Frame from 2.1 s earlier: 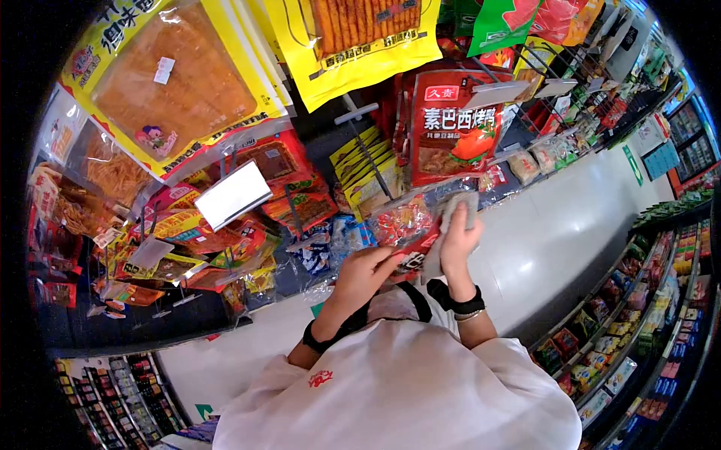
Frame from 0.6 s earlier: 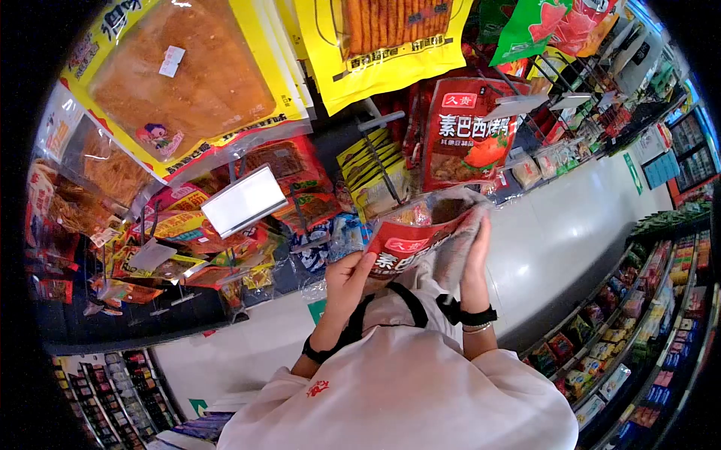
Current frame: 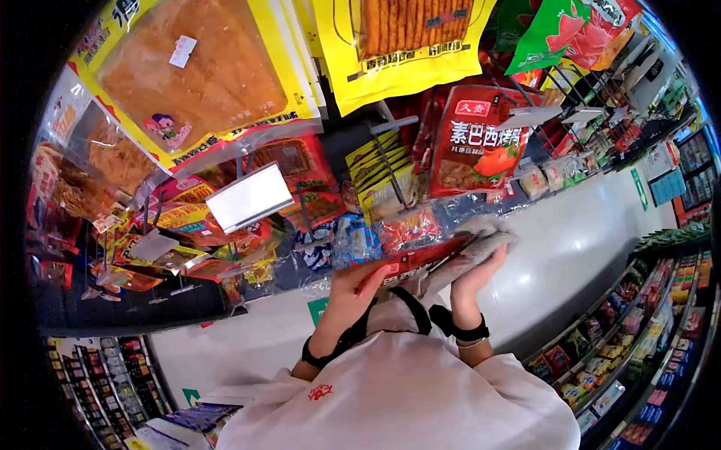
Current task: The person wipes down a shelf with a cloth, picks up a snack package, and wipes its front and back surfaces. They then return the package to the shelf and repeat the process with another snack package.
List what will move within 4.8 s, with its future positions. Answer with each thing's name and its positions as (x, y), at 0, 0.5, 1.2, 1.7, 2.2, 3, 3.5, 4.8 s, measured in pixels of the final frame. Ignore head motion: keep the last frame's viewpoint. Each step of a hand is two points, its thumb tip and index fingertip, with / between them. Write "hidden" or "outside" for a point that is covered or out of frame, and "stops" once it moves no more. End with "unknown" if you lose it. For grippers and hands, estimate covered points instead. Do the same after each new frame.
red snack package: (415, 261) (398, 291) (425, 264) (422, 254) (455, 249) (410, 225) (398, 232) (403, 217)
grey cloth: (467, 252) (422, 269) (496, 229) (464, 256) (477, 254) (417, 262) (447, 249) (461, 249)
left hand: (384, 268)/(385, 257) (401, 286)/(403, 271) (392, 263)/(391, 256) (392, 234)/(396, 230) (430, 286)/(436, 268) (379, 246)/(398, 232) (371, 238)/(403, 231) (384, 259)/(398, 249)
right hand: (504, 241)/(494, 222) (418, 267)/(425, 251) (526, 204)/(512, 194) (486, 216)/(470, 234) (502, 212)/(483, 203) (384, 285)/(392, 237) (451, 243)/(452, 218) (463, 234)/(457, 223)

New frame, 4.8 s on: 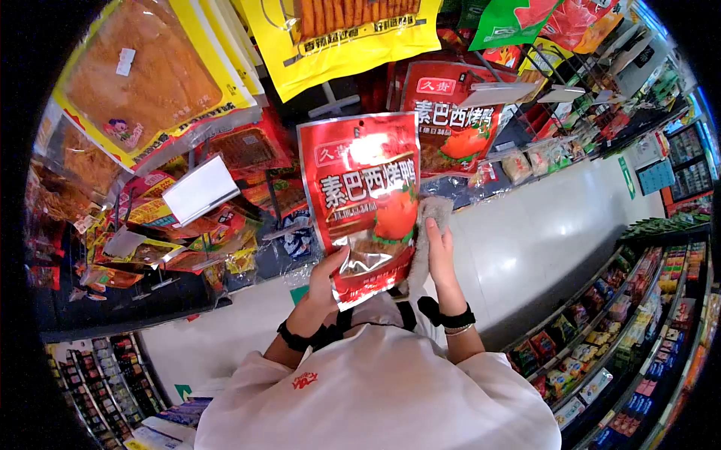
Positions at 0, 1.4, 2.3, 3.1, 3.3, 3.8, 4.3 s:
red snack package: (365, 202) (350, 205) (307, 241) (316, 216) (333, 214) (407, 242) (416, 255)
grey cloth: (428, 234) (426, 262) (317, 224) (356, 222) (381, 217) (382, 201) hidden
left hand: (345, 245)/(361, 235) (333, 275)/(344, 250) (288, 235)/(317, 224) (296, 229)/(324, 214) (311, 231)/(345, 222) (385, 262)/(383, 227) (405, 209)/(403, 182)
right hand: (429, 219)/(425, 207) (456, 256)/(435, 213) (307, 209)/(312, 172) (357, 210)/(361, 182) (383, 200)/(388, 189) (412, 242)/(389, 226) (418, 211)/(397, 203)

